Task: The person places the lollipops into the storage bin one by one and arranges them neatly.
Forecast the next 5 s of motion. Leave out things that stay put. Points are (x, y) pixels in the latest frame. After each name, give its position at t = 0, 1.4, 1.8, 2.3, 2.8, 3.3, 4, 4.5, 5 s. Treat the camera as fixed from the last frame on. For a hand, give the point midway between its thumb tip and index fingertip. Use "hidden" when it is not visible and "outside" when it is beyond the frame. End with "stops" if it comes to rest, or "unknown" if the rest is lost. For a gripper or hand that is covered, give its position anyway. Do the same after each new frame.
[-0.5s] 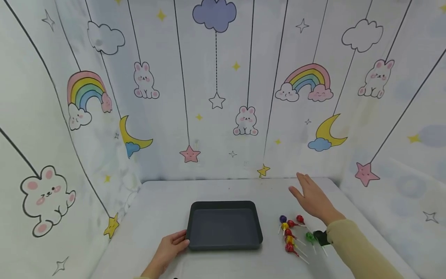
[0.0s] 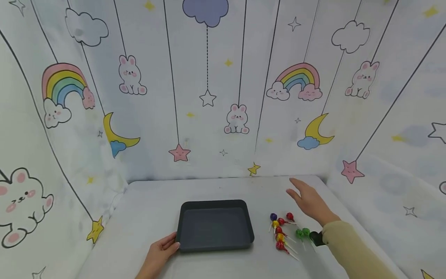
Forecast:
red lollipop: (290, 217) (290, 217) (289, 216) (290, 210) (272, 192) (209, 202) (193, 211) stops
right hand: (290, 186) (290, 217) (291, 218) (291, 211) (272, 193) (210, 203) (193, 213) stops

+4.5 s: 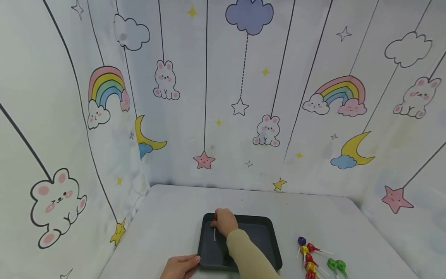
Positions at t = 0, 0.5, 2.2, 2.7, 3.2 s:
green lollipop: (341, 266) (341, 266) (343, 265) (342, 247) (291, 220)
right hand: (215, 225) (214, 225) (342, 266) (342, 247) (292, 219)

